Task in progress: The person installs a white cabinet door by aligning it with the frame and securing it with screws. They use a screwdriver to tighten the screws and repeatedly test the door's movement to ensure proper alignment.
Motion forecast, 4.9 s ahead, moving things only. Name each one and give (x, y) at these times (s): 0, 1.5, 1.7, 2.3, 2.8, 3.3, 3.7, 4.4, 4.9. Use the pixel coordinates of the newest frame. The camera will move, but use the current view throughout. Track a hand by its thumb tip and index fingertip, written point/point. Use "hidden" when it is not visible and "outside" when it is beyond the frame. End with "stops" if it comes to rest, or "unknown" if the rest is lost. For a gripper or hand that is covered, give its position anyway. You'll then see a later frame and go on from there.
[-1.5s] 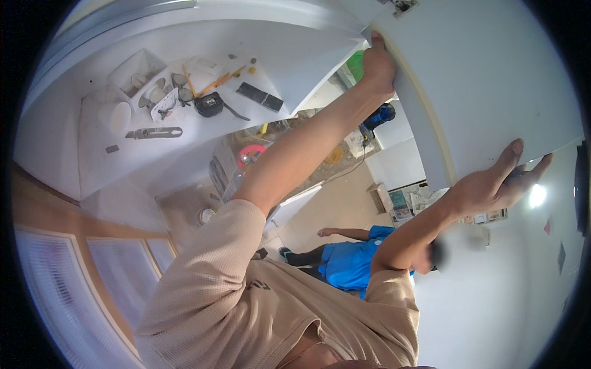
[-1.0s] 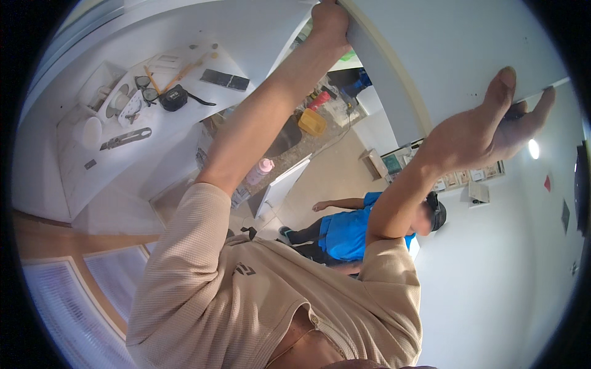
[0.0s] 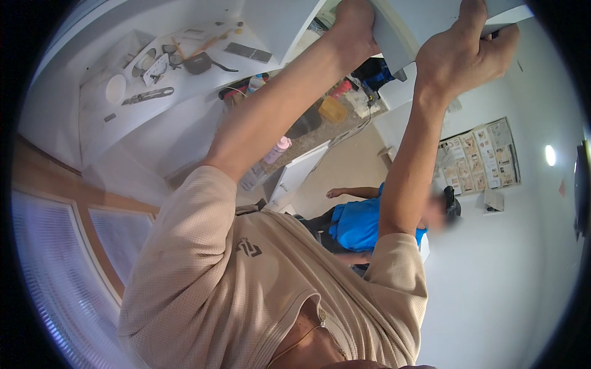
white cabinet door with aluminium edge: (434, 17) outside outside outside outside outside outside outside outside
stubby black screwdriver: hidden hidden hidden outside (418, 24) (362, 78) (315, 82) (300, 75) (304, 56)
left hand: outside outside/(394, 8) outside/(390, 10) (373, 29)/outside (357, 42)/outside (323, 31)/outside outside outside outside

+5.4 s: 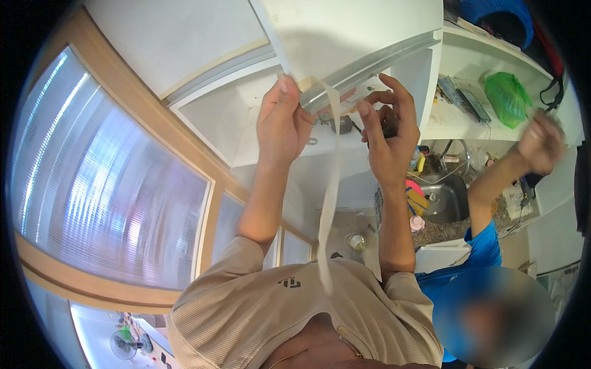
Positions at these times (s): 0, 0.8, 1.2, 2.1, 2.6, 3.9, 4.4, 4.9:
white cabinet door with aluminium edge: (351, 28) (356, 33) (352, 33) (349, 23) (345, 10) outside outside outside
stubby black screwdriver: (384, 129) (279, 213) (364, 176) (406, 185) hidden (380, 145) (372, 144) (375, 142)
masking tape strip: (331, 189) (228, 189) (327, 159) (399, 186) (379, 141) (388, 167) (392, 151) (395, 158)
masking tape strip: hidden hidden hidden hidden hidden (383, 33) (382, 8) outside
left hand: (272, 75)/(311, 59) (278, 71)/(322, 50) (298, 95)/(319, 67) (329, 96)/(326, 71) (318, 100)/(313, 85) (349, 9)/(362, 14) outside (437, 32)/(436, 25)
right hand: (358, 106)/(378, 78) (273, 192)/(252, 171) (348, 164)/(338, 144) (374, 166)/(398, 118) (337, 125)/(348, 90) (362, 115)/(374, 101) (361, 115)/(387, 108) (364, 113)/(391, 107)

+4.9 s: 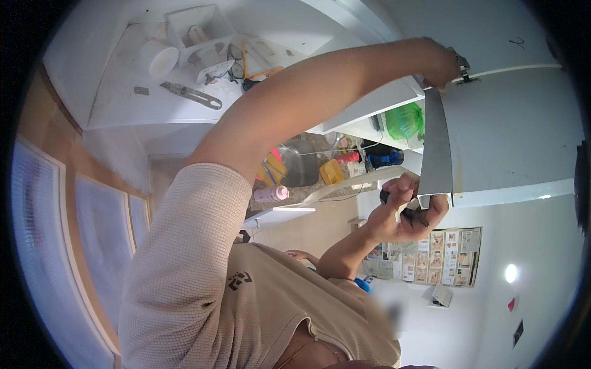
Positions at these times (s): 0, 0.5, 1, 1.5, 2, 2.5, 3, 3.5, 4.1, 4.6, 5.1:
white cabinet door with aluminium edge: (506, 134) (505, 141) (511, 151) (442, 105) (437, 112) (431, 97) (452, 66) (447, 81) (437, 90) (437, 88) (438, 94)
stubby black screwdriver: (404, 208) (401, 207) (397, 215) (387, 119) hidden hidden hidden hidden (384, 109) (392, 113) (390, 113)
masking tape strip: (356, 182) (352, 179) (352, 192) (352, 144) (352, 155) (350, 153) (342, 138) (348, 142) (351, 151) (349, 158) (349, 156)
masking tape strip: (458, 65) (470, 63) hidden hidden hidden hidden hidden hidden hidden hidden hidden
left hand: (430, 85)/(430, 77) (465, 75)/(457, 45) (344, 161)/(354, 118) (439, 167)/(422, 143) (457, 165)/(431, 140) (426, 129)/(407, 120) (406, 116)/(411, 89) (433, 144)/(428, 128) (422, 122)/(424, 111) (425, 117)/(418, 102) (431, 133)/(423, 101)
right hand: (408, 179)/(425, 184) (406, 182)/(426, 181) (425, 208)/(433, 183) (431, 114)/(412, 96) (445, 114)/(430, 82) (439, 114)/(424, 84) (439, 106)/(415, 75) (437, 108)/(417, 78) (442, 114)/(424, 81) (439, 113)/(419, 85) (438, 109)/(418, 83)

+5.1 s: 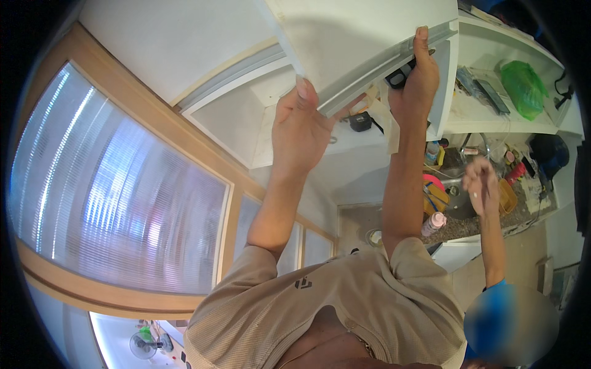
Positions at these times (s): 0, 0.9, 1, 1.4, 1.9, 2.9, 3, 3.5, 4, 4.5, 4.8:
white cabinet door with aluminium edge: (360, 32) (360, 22) (360, 22) (361, 22) (360, 26) (347, 17) (348, 22) outside (346, 24) (354, 8) outside
stubby black screwdriver: (401, 76) (378, 138) (385, 141) (384, 114) (380, 115) hidden hidden (434, 108) (452, 96) (402, 72) (392, 64)
masking tape strip: (392, 134) (405, 115) (415, 121) (392, 97) (378, 94) (348, 90) (357, 93) (400, 105) (428, 138) (396, 122) (386, 110)
masking tape strip: hidden (310, 116) (308, 108) hidden hidden hidden hidden hidden (289, 98) (281, 93) hidden
left hand: (288, 81)/(328, 57) (316, 121)/(303, 92) (319, 127)/(299, 95) (344, 119)/(308, 71) (340, 109)/(299, 68) (326, 105)/(293, 67) (325, 105)/(293, 68) (303, 107)/(283, 69) (317, 98)/(288, 57) (312, 85)/(270, 41) (306, 75)/(272, 42)
right hand: (426, 33)/(404, 32) (388, 98)/(396, 87) (382, 107)/(401, 88) (363, 90)/(386, 58) (365, 95)/(385, 53) (356, 95)/(361, 46) (362, 96)/(365, 49) (436, 70)/(449, 47) (440, 54)/(440, 43) (379, 66)/(384, 43) (370, 56)/(373, 39)

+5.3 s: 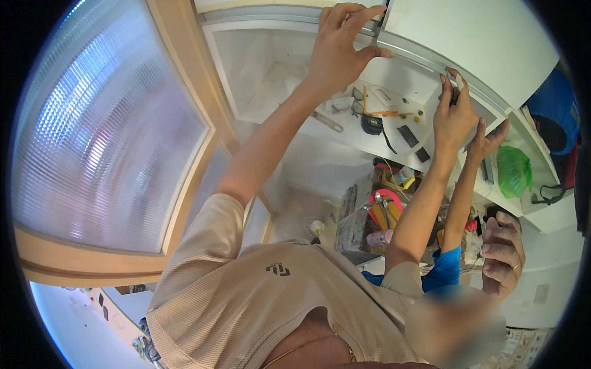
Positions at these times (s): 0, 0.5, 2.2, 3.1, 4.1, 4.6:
white cabinet door with aluminium edge: (471, 42) (465, 50) (475, 45) (477, 36) (455, 39) (456, 22)
stubby black screwdriver: (452, 92) (449, 88) (465, 82) (465, 79) (457, 79) (455, 92)
masking tape strip: (425, 140) (448, 75) (434, 129) (432, 121) (426, 122) (457, 80)
left hand: (386, 52)/(382, 5) (376, 44)/(373, 12) (384, 38)/(379, 35) (381, 41)/(377, 36) (377, 38)/(375, 34) (373, 35)/(364, 29)
right hand: (445, 79)/(451, 71) (441, 78)/(447, 68) (453, 73)/(451, 68) (447, 71)/(448, 71) (438, 67)/(444, 67) (448, 78)/(454, 72)

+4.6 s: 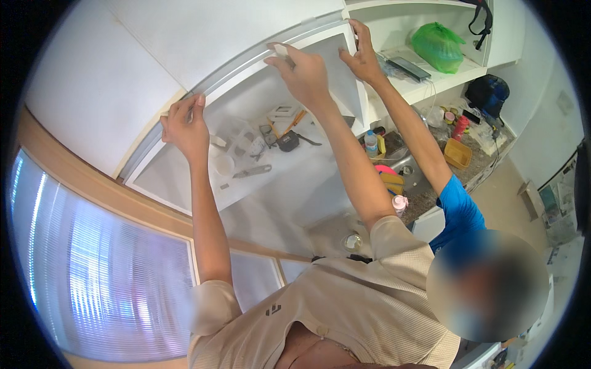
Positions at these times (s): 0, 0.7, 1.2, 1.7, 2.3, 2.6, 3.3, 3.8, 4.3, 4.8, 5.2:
white cabinet door with aluminium edge: (231, 28) (231, 28) (231, 28) (231, 28) (231, 28) (258, 6) outside outside outside (249, 10) (245, 11)
stubby black screwdriver: (289, 61) (334, 67) (336, 64) (335, 63) (356, 56) (373, 50) (377, 46) (373, 48) stops
masking tape strip: (281, 52) (346, 33) (330, 77) (328, 75) (363, 26) (372, 19) (378, 17) (376, 17) (377, 17) (377, 20) (380, 24)
left hand: (203, 97)/(198, 98) (195, 103)/(188, 103) (190, 104)/(183, 106) (189, 105)/(185, 107) (208, 97)/(201, 97) (205, 94)/(201, 95) (203, 93)/(203, 93) (202, 95)/(202, 95) (204, 94)/(204, 94) (214, 101)/(210, 96) (219, 102)/(212, 96)
right hand: (271, 61)/(273, 50) (329, 34)/(337, 23) (332, 31)/(332, 16) (330, 29)/(331, 14) (348, 21)/(348, 19) (352, 19)/(352, 20) (361, 16)/(359, 17) (352, 20)/(358, 5) (354, 20)/(359, 6) (352, 22)/(358, 7) (349, 26)/(363, 9)

